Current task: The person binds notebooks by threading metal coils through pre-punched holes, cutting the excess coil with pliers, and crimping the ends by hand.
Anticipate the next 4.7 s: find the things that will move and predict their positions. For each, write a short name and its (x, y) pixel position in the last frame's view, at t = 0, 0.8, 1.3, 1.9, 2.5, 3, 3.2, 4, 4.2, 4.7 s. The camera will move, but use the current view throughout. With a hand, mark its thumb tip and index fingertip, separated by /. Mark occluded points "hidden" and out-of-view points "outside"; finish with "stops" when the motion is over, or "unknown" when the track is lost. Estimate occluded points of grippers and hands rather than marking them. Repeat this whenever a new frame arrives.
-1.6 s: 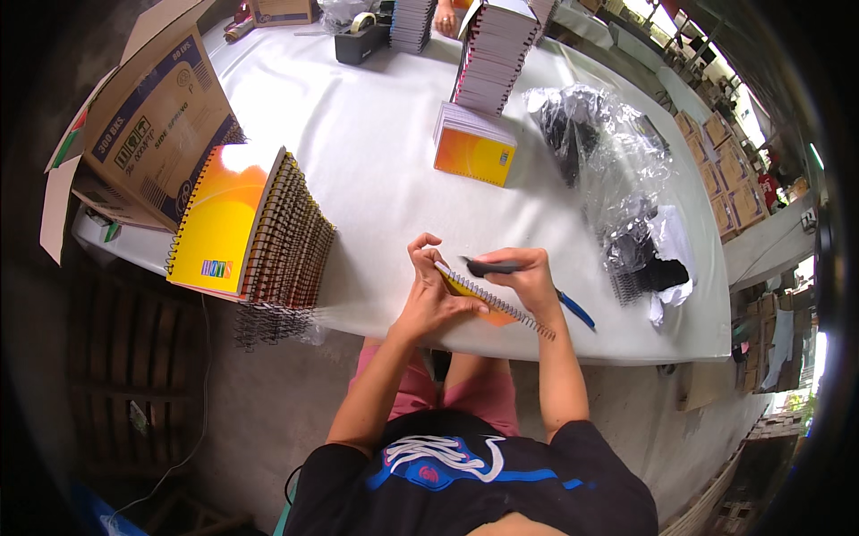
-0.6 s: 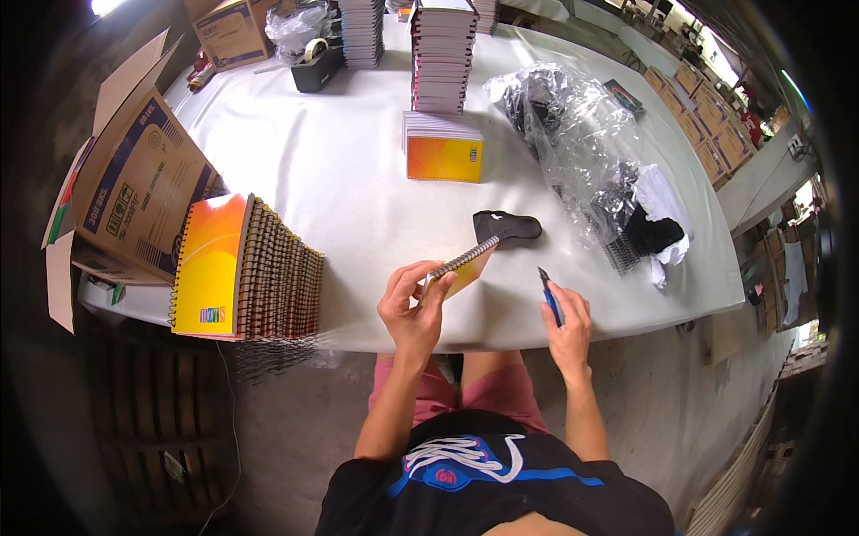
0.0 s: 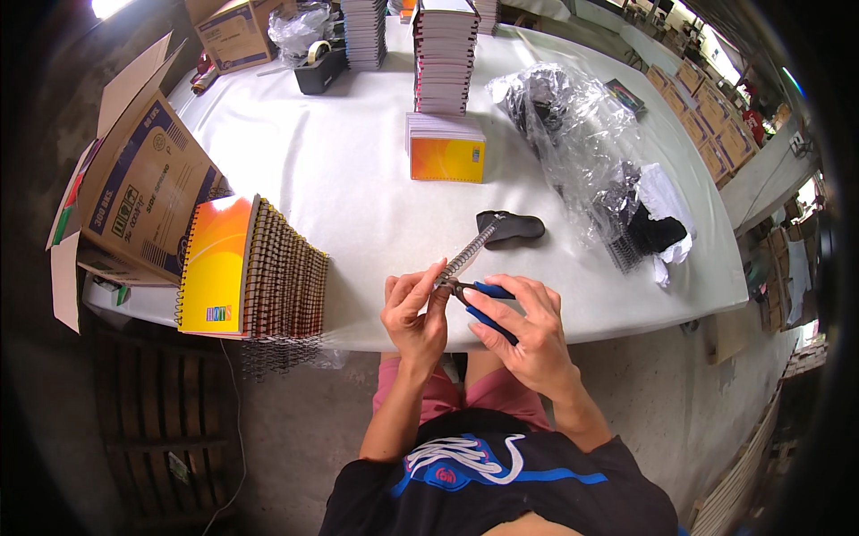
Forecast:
yellow-orange spiral notebook: (452, 271) (463, 271) (427, 222) (215, 266) stops
stack of unbound yellow notebooks: (447, 150) (447, 150) (447, 150) (447, 150) (447, 150) (447, 150) (439, 156) (423, 172) (436, 172) (442, 184)
blue-handled cutting pliers: (481, 300) (552, 294) hidden hidden (568, 292) stops
left hand: (447, 286)/(442, 260) (397, 278)/(398, 271) (230, 463)/(216, 432) (184, 327)/(182, 286) (164, 404)/(147, 351) (430, 193)/(368, 161) (423, 162)/(368, 129) (415, 154)/(423, 99) (425, 160)/(395, 116) (431, 217)/(412, 165)
right hand: (475, 329)/(469, 295) (537, 307)/(545, 280) (452, 145)/(434, 110) (188, 275)/(133, 233) (277, 174)/(281, 135) (459, 155)/(489, 121) (450, 160)/(477, 121) (433, 167)/(465, 141) (446, 161)/(458, 176) (477, 166)/(493, 164)

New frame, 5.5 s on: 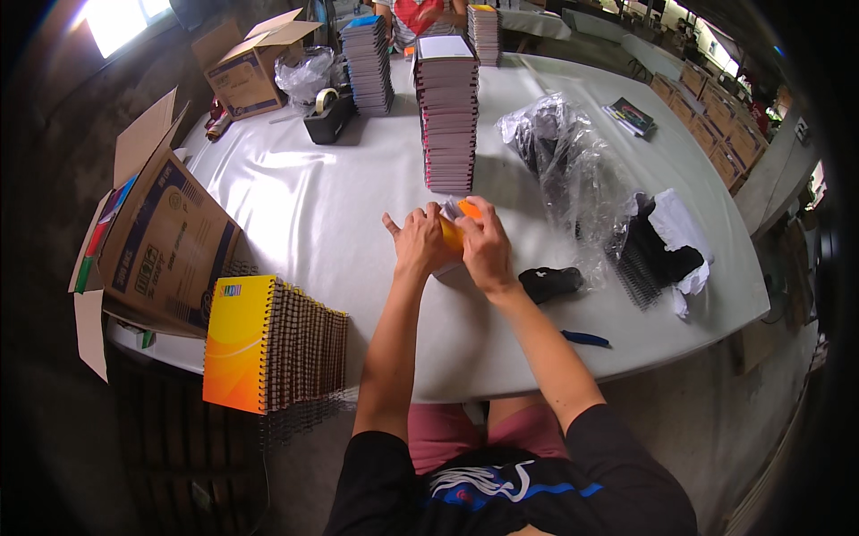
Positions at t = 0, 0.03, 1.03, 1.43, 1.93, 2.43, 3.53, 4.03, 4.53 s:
yellow-orange spiral notebook: hidden hidden (445, 341) (456, 328) (465, 336) (466, 339) (481, 341) stops
left hand: (462, 248)/(431, 210) (461, 245)/(431, 209) (473, 342)/(468, 317) (499, 333)/(464, 315) (498, 336)/(469, 326) (500, 339)/(470, 328) (505, 349)/(477, 326) (500, 350)/(475, 332) (503, 356)/(474, 338)
right hand: (466, 229)/(459, 220) (465, 230)/(459, 220) (496, 350)/(484, 320) (617, 276)/(620, 259) (656, 248)/(655, 221) (515, 337)/(508, 323) (528, 344)/(515, 325) (522, 350)/(518, 336) (525, 343)/(516, 337)

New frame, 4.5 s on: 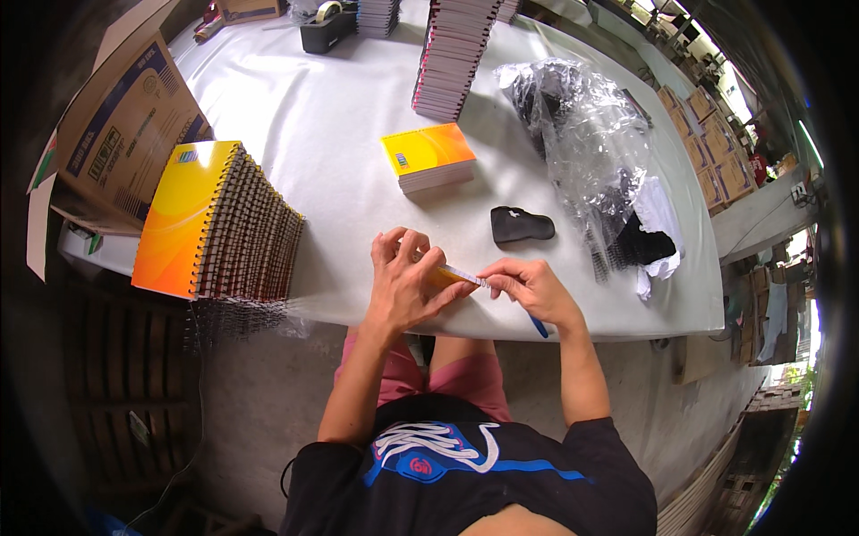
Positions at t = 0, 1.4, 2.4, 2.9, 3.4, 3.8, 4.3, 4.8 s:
yellow-orange spiral notebook: (446, 275) (441, 277) (439, 272) (448, 278) (440, 253) (431, 244) (427, 233) (421, 283)
black rubber pad tool: (521, 225) (514, 276) (441, 247) (431, 250) (493, 226) stops
blue-handled cutting pliers: (540, 323) (540, 323) (540, 323) (540, 323) (535, 302) (465, 300) (446, 324) (542, 286)
metal spiral coil: (486, 283) (486, 298) (466, 281) (467, 283) (447, 246) (444, 243) (443, 232) (421, 262)
left hand: (466, 289)/(437, 264) (463, 297)/(436, 270) (457, 291)/(406, 233) (454, 282)/(405, 236) (430, 264)/(416, 249) (424, 275)/(417, 255) (425, 269)/(401, 263) (328, 329)/(287, 303)
right hand: (490, 279)/(481, 272) (491, 286)/(478, 277) (459, 258)/(443, 246) (460, 249)/(441, 234) (526, 320)/(547, 293) (454, 329)/(455, 287) (467, 336)/(441, 308) (493, 302)/(517, 231)

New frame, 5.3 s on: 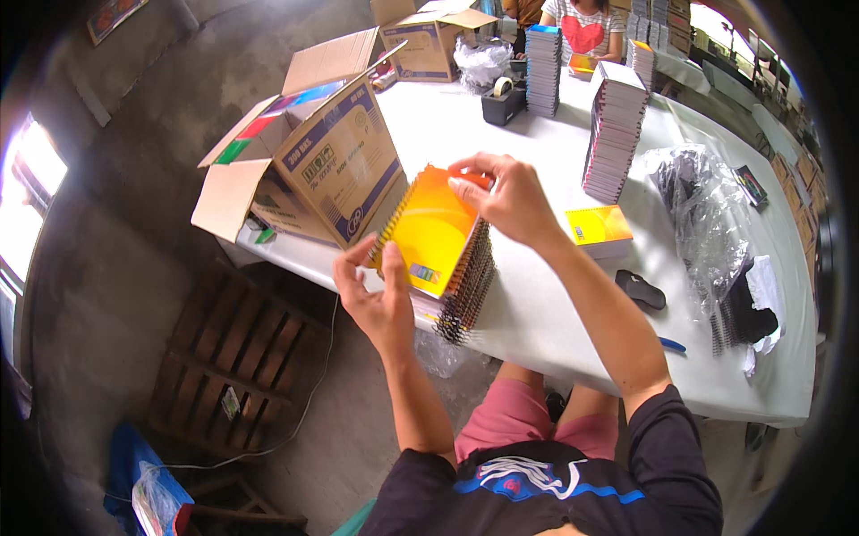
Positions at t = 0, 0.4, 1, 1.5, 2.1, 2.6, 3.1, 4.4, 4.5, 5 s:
yellow-orange punched notebook: hidden hidden hidden hidden (584, 248) (598, 242) (595, 321) (580, 337) (582, 338) (589, 343)
stack of unbound yellow notebooks: (600, 230) (600, 230) (582, 230) (583, 260) stops
metal spiral coil: hidden hidden hidden hidden hidden (733, 329) (632, 339) (633, 356) (627, 355) (626, 360)
left hand: (385, 246)/(372, 241) (350, 304)/(346, 273) (564, 229)/(544, 218) (576, 279)/(577, 255) (581, 244)/(569, 244) (579, 251)/(587, 237) (593, 345)/(615, 312) (610, 358)/(591, 335) (612, 358)/(593, 333) (607, 361)/(600, 332)
right hand: (456, 183)/(454, 171) (478, 183)/(475, 164) (596, 225)/(599, 229) (648, 308)/(642, 288) (708, 318)/(714, 316) (740, 332)/(747, 314) (615, 334)/(622, 306) (625, 362)/(623, 350) (623, 364)/(621, 347) (633, 370)/(622, 357)

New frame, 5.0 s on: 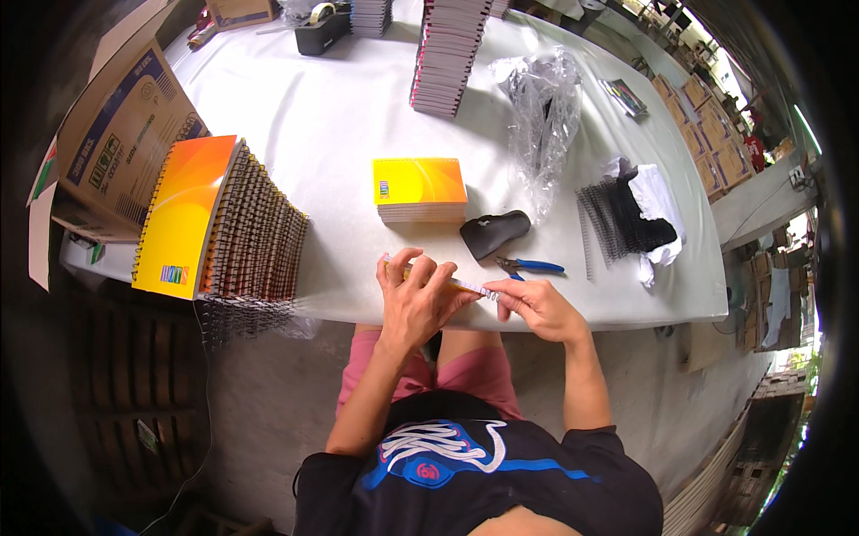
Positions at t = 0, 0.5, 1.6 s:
black rubber pad tool: (494, 233) (528, 236) (520, 281)
metal spiral coil: (493, 295) (501, 310) (509, 304)
right hand: (504, 305)/(487, 292) (522, 255)/(510, 235) (492, 278)/(486, 268)

